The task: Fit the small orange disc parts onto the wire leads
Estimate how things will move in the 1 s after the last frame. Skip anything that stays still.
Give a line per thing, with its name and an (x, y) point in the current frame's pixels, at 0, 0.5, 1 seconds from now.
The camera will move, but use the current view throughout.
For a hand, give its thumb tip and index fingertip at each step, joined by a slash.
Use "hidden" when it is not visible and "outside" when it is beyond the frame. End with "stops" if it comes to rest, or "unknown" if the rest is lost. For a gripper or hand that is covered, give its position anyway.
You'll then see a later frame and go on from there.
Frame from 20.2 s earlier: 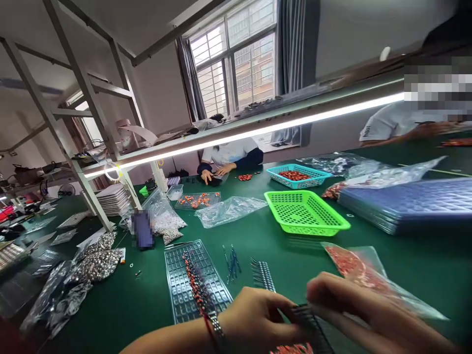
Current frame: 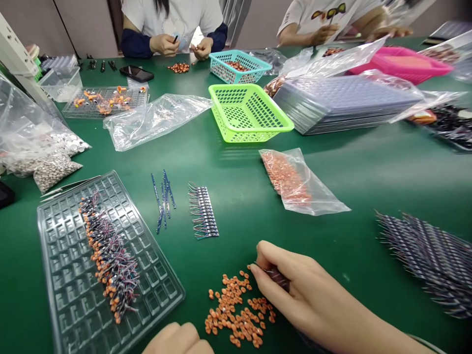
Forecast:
dark circuit board strip with wire leads: (284, 287) (282, 285) outside
right hand: (255, 262)/(282, 285) (250, 265)/(279, 283) (259, 295)/(288, 323)

